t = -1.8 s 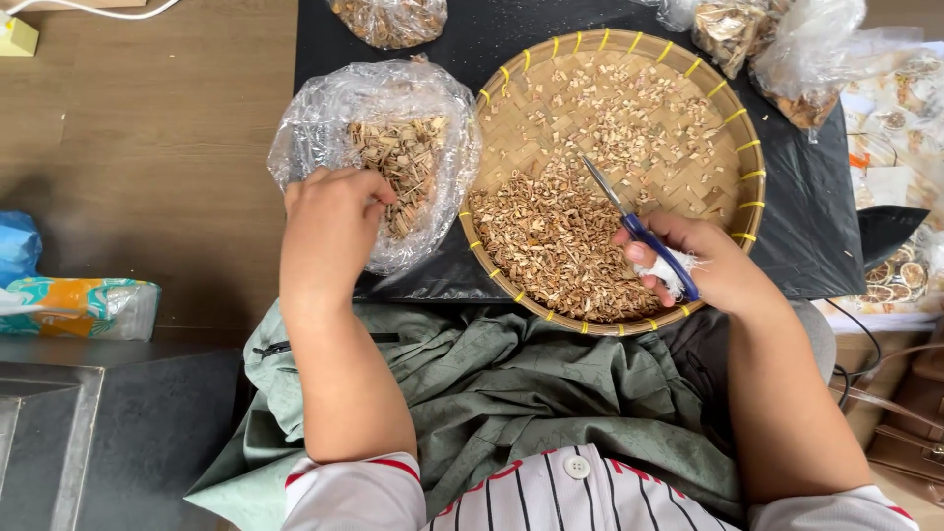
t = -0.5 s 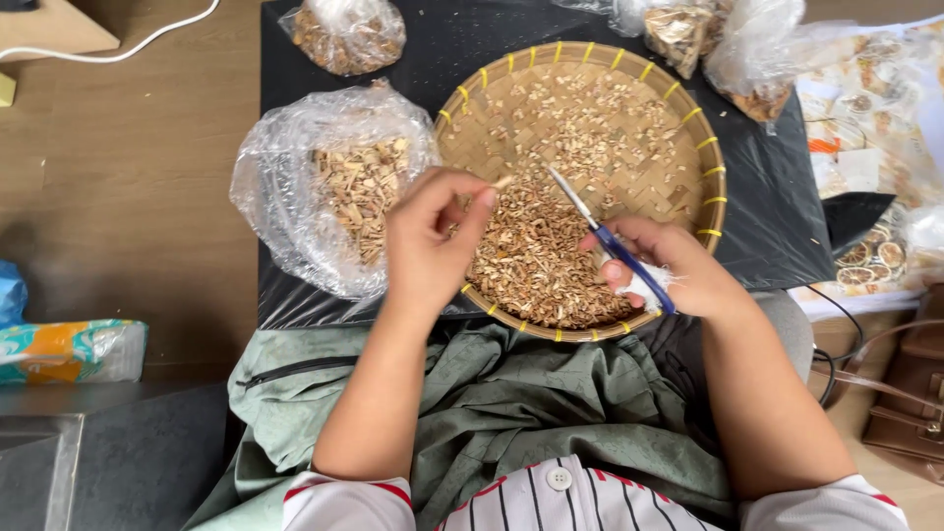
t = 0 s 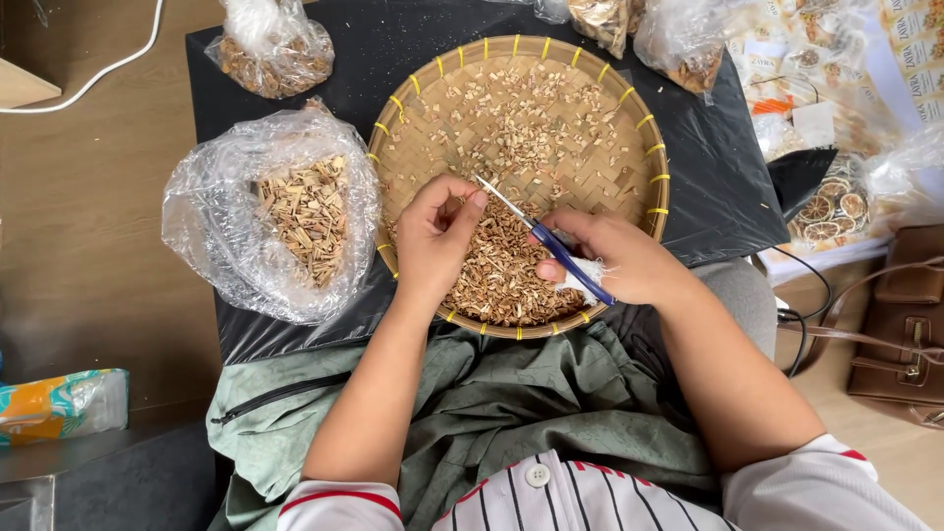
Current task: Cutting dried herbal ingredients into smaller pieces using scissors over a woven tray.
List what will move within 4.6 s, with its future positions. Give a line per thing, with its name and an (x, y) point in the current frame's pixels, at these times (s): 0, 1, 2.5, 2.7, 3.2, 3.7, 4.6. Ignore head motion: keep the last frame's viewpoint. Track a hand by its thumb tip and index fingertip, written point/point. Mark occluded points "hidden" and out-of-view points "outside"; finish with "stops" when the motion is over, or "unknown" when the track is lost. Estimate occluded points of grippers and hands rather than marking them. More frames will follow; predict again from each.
blue-handled scissors: (538, 230) (539, 223) (558, 205) (575, 171) (558, 193) (532, 217) (536, 223)
thin pale dried herb sliver: (484, 189) (483, 180) (456, 190) (450, 204) (482, 189) stops
left hand: (482, 197)/(483, 202) (478, 195)/(474, 187) (444, 207)/(447, 205) (439, 220)/(445, 220) (472, 207)/(472, 199) (476, 193)/(472, 183) (477, 199)/(479, 189)
right hand: (537, 269)/(539, 244) (537, 249)/(552, 254) (547, 267)/(560, 192) (548, 231)/(576, 150) (538, 240)/(546, 180) (525, 261)/(531, 214) (531, 255)/(544, 250)

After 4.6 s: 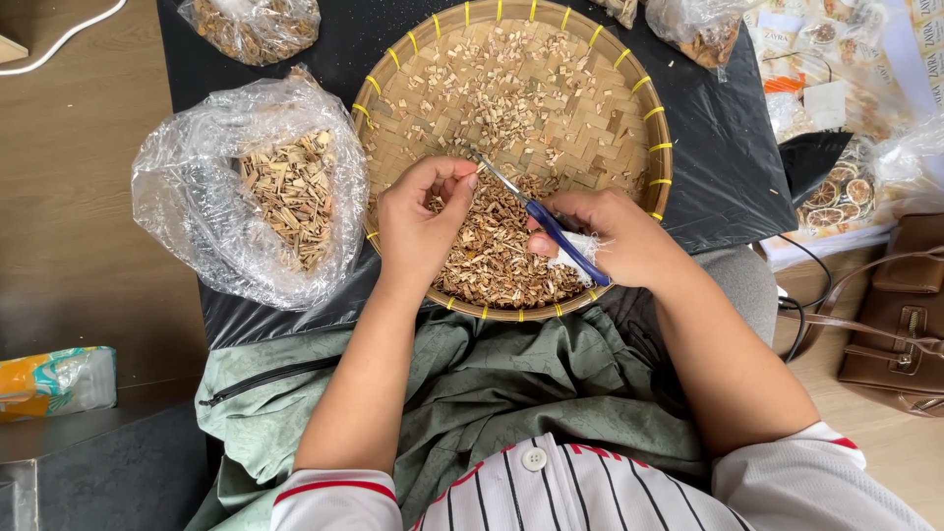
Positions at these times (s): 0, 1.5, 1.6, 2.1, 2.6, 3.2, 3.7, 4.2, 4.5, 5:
right hand: (528, 242)/(542, 236) (533, 253)/(534, 229) (532, 252)/(535, 227) (534, 239)/(543, 242) (535, 235)/(549, 248) (533, 235)/(553, 249) stops

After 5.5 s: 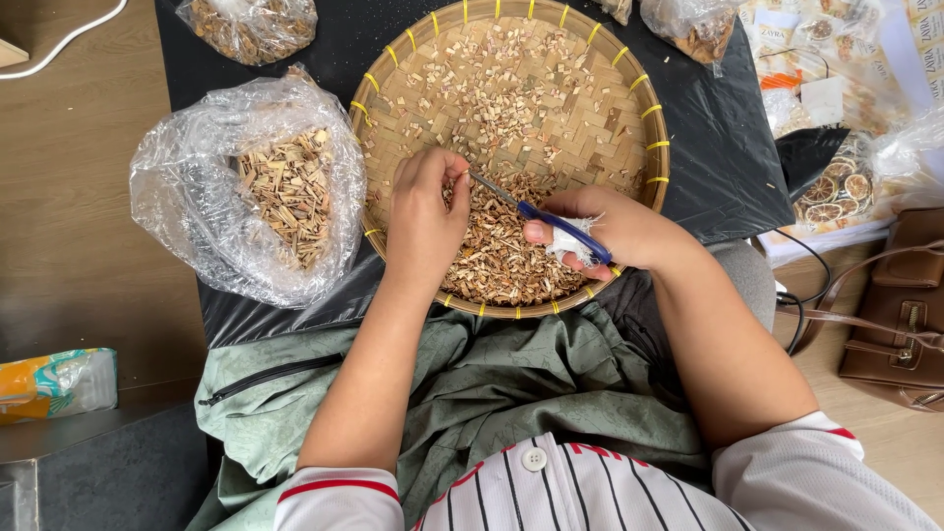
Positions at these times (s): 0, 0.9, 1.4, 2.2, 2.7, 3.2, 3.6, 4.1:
small tan dried herb chip: hidden hidden hidden hidden (257, 169) (443, 177) (451, 158) (471, 168)
left hand: (464, 178)/(464, 172) (261, 222)/(279, 213) (290, 231)/(283, 221) (244, 198)/(253, 185) (242, 176)/(252, 158) (433, 183)/(440, 163) (448, 165)/(441, 155) (463, 174)/(458, 165)
right hand: (530, 235)/(548, 248) (550, 231)/(542, 230) (543, 241)/(538, 239) (532, 250)/(533, 244) (531, 250)/(533, 242) (534, 241)/(532, 237) (538, 252)/(534, 232) (525, 251)/(529, 229)

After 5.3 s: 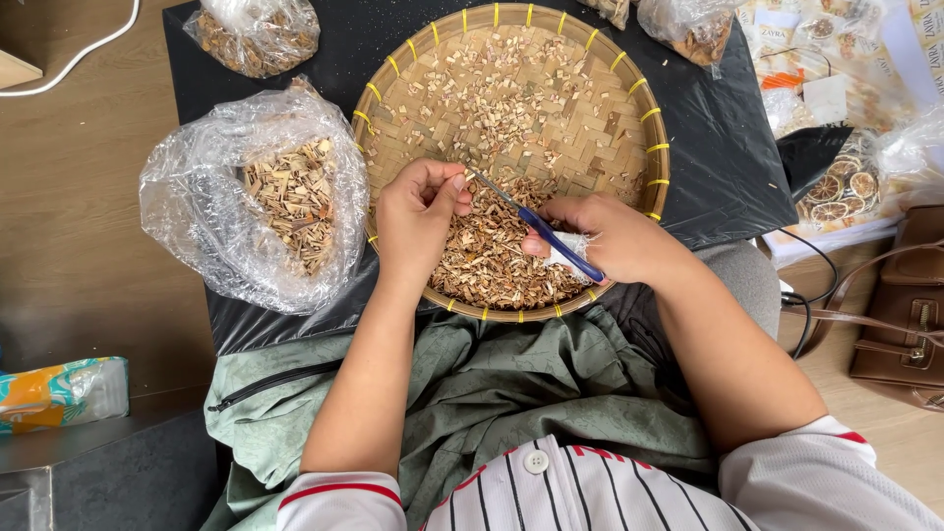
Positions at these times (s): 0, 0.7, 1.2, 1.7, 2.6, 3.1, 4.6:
left hand: (458, 180)/(462, 173) (465, 182)/(467, 178) (451, 173)/(441, 164) (461, 179)/(451, 175) (463, 188)/(464, 177) stops

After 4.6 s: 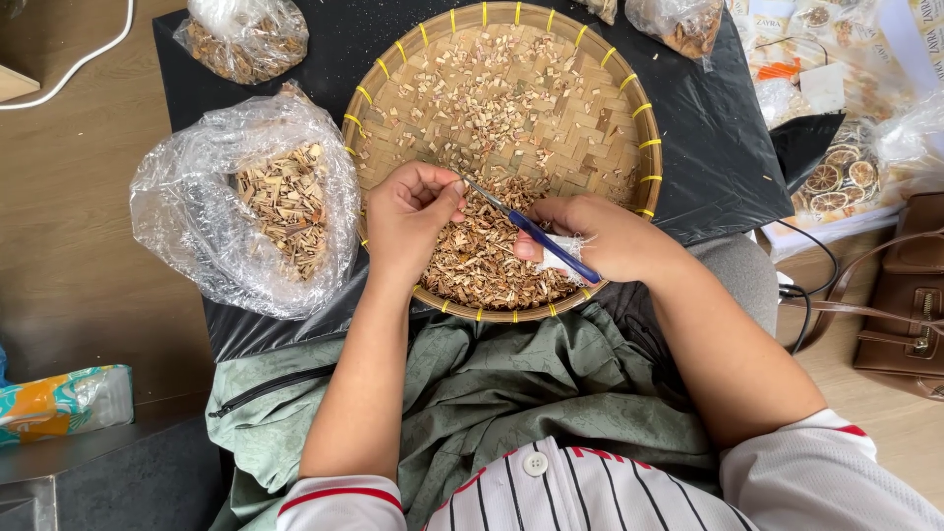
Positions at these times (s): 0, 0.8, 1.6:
small tan dried herb chip: (463, 186) (452, 169) (458, 175)
left hand: (459, 189)/(457, 182) (447, 176)/(444, 165) (453, 181)/(450, 176)

